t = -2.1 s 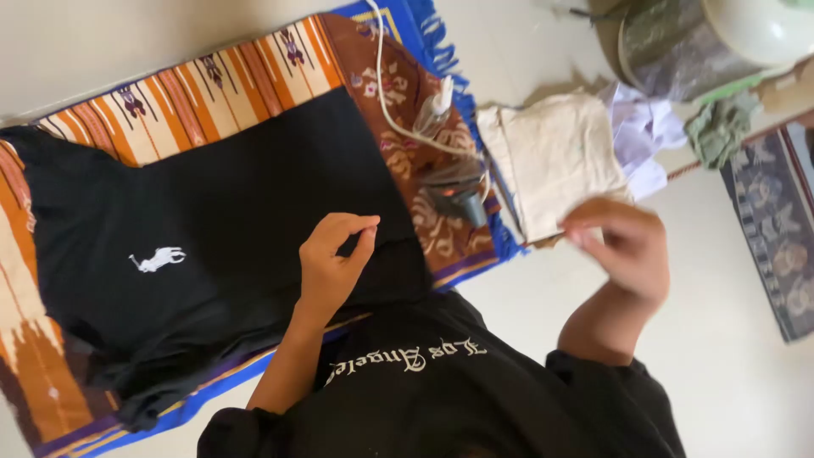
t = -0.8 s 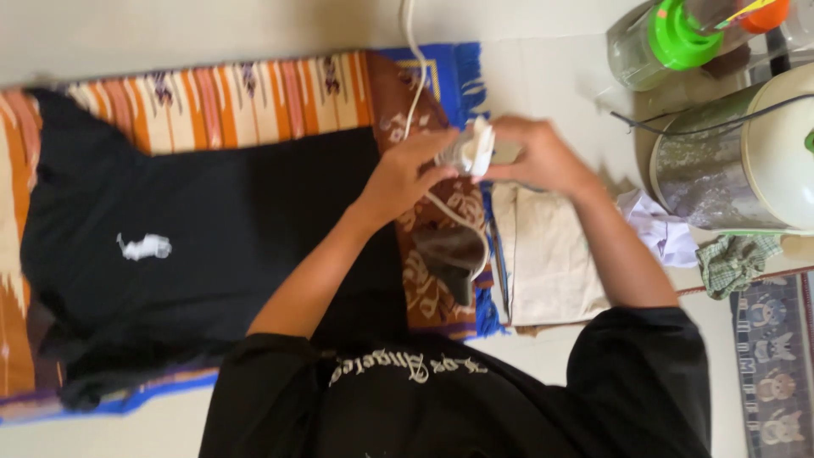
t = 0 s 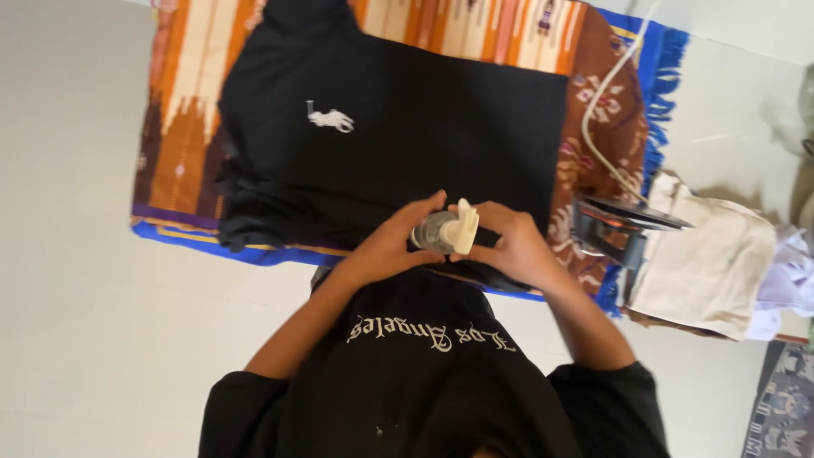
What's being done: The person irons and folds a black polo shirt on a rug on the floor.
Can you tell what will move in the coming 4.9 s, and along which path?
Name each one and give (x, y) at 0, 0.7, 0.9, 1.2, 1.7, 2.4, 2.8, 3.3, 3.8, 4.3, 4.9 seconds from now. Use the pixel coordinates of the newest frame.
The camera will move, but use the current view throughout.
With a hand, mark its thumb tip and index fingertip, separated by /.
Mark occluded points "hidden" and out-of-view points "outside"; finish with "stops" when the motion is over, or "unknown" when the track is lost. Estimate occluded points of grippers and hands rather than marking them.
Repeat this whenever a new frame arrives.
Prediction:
clear spray bottle with white trigger: (443, 232) (363, 233) (362, 236) (383, 246) (446, 268) (529, 300) (700, 323) outside (737, 96) (727, 98) (698, 110)
corded clothes iron: (619, 229) (619, 229) (619, 229) (619, 229) (619, 229) (619, 229) (619, 229) (619, 229) (619, 229) (619, 229) (680, 205)
left hand: (441, 268)/(442, 195) (401, 260)/(375, 221) (401, 258)/(372, 219) (418, 270)/(391, 228) (459, 300)/(450, 249) (506, 325)/(517, 282) (604, 325)/(648, 264) outside (672, 132)/(703, 101) (659, 130)/(699, 87) (584, 264)/(619, 233)
right hand: (457, 254)/(458, 216) (339, 208)/(349, 208) (339, 203)/(352, 212) (367, 211)/(376, 214) (443, 227)/(446, 235) (510, 286)/(542, 266) (617, 326)/(667, 284) outside (693, 119)/(701, 106) (693, 127)/(707, 101) (607, 259)/(628, 240)

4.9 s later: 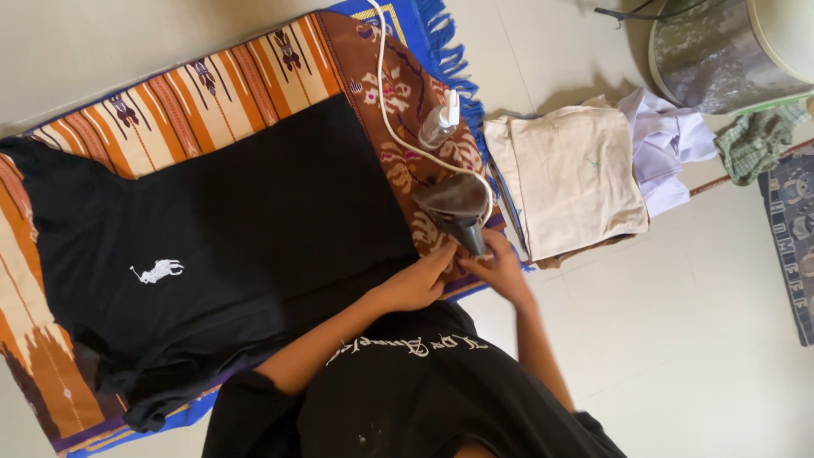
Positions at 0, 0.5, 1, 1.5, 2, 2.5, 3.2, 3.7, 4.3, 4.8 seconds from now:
corded clothes iron: (457, 211) (447, 225) (338, 214) (296, 223) (232, 249) (240, 249) (227, 265) (269, 239) (285, 247) (303, 248)
left hand: (442, 284)/(454, 238) (460, 307)/(444, 249) (365, 256)/(327, 228) (291, 281)/(291, 267) (244, 314)/(201, 317) (241, 317)/(198, 318) (239, 323)/(193, 324) (237, 324)/(197, 318) (254, 328)/(220, 310) (271, 284)/(258, 258)
right hand: (463, 263)/(472, 233) (454, 247)/(459, 235) (328, 235)/(329, 212) (271, 245)/(280, 221) (205, 274)/(211, 249) (213, 275)/(221, 249) (199, 291)/(207, 265) (246, 266)/(253, 240) (257, 269)/(270, 246) (287, 267)/(292, 245)

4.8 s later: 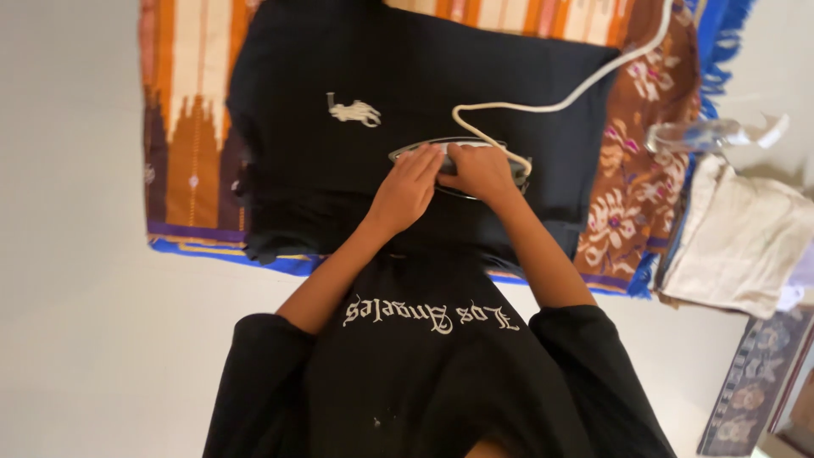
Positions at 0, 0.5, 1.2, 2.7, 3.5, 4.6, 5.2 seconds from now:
corded clothes iron: (459, 167) (486, 170) (456, 157) (512, 162) (468, 122) (356, 86) (364, 91)
left hand: (432, 183)/(440, 153) (464, 189)/(478, 163) (436, 175)/(443, 146) (498, 184)/(504, 150) (466, 142)/(462, 108) (361, 104)/(339, 68) (365, 111)/(345, 77)
right hand: (438, 175)/(456, 159) (466, 178)/(484, 165) (437, 157)/(450, 145) (493, 156)/(505, 152) (463, 112)/(468, 110) (349, 76)/(354, 71) (353, 83)/(357, 75)

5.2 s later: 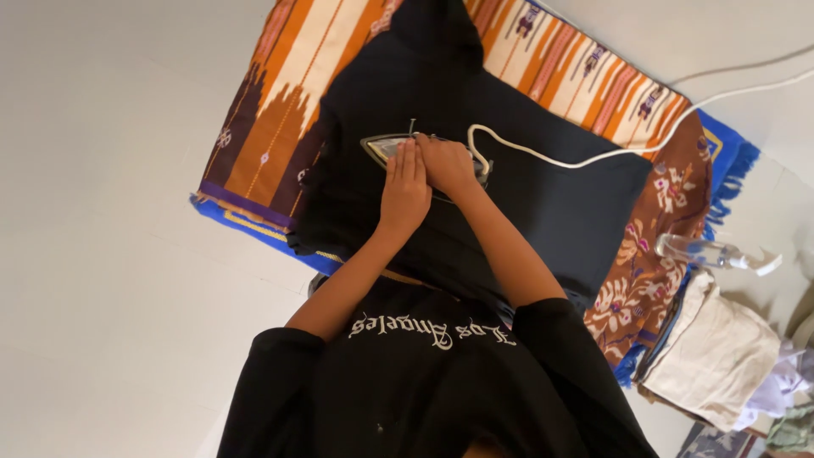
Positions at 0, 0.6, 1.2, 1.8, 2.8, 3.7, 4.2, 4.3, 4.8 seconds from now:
corded clothes iron: (425, 162) (530, 211) (586, 255) (521, 219) (422, 165) (453, 171) (410, 130) (408, 129) (422, 154)
left hand: (421, 180)/(415, 146) (518, 224)/(528, 196) (572, 267)/(589, 244) (509, 235)/(517, 206) (413, 178)/(413, 149) (449, 186)/(448, 154) (403, 138)/(404, 108) (402, 137)/(402, 107) (428, 174)/(420, 134)
right hand: (417, 150)/(423, 144) (524, 197)/(531, 197) (582, 244)/(588, 242) (514, 206)/(519, 199) (415, 152)/(421, 148) (450, 157)/(455, 156) (405, 112)/(415, 115) (406, 111)/(415, 114) (408, 150)/(427, 144)

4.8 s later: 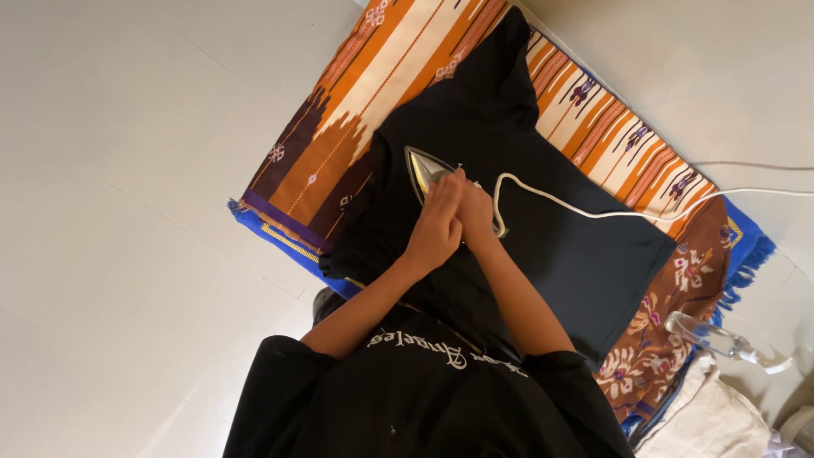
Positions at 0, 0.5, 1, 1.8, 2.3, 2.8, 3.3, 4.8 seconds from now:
corded clothes iron: (452, 196) (426, 166) (476, 190) (463, 152) (505, 184) (466, 136) (516, 181) (442, 125)
left hand: (454, 217)/(456, 177) (457, 194)/(438, 149) (510, 227)/(494, 177) (495, 175)/(479, 132) (535, 221)/(526, 171) (494, 161)/(479, 116) (549, 217)/(536, 167) (475, 147)/(460, 102)
right hand: (438, 189)/(456, 188) (413, 163)/(436, 162) (460, 183)/(478, 177) (473, 156)/(495, 143) (492, 173)/(516, 163) (448, 121)/(469, 125) (501, 170)/(521, 161) (435, 127)/(454, 121)

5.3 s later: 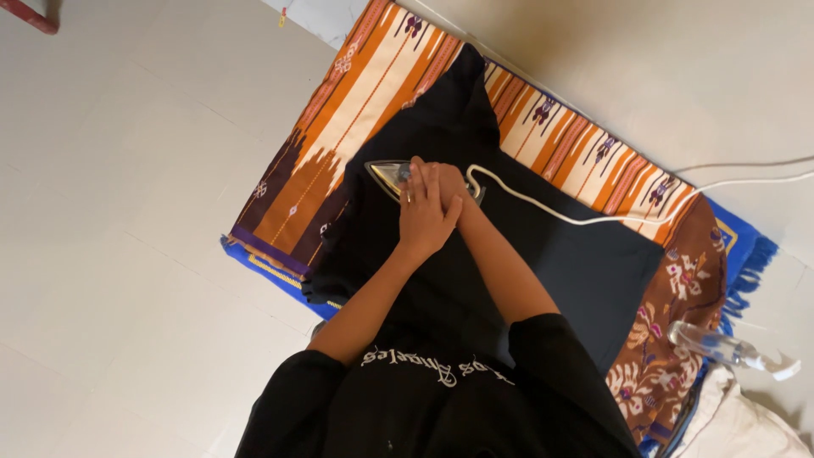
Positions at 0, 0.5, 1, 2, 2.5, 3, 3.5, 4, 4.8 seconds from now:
corded clothes iron: (422, 184) (533, 227) (605, 305) (583, 296) (510, 233) (484, 216) (554, 285) (582, 310) (553, 260)
left hand: (459, 199)/(431, 163) (564, 256)/(550, 216) (612, 353)/(619, 296) (553, 334)/(585, 294) (490, 273)/(506, 225) (472, 260)/(478, 207) (521, 322)/(553, 281) (544, 345)/(579, 305) (531, 294)/(552, 252)
right hand: (434, 166)/(445, 154) (522, 217)/(531, 209) (603, 290)/(603, 284) (580, 284)/(583, 289) (504, 219)/(506, 211) (473, 203)/(478, 201) (545, 272)/(551, 276) (576, 297)/(579, 300) (548, 242)/(551, 244)

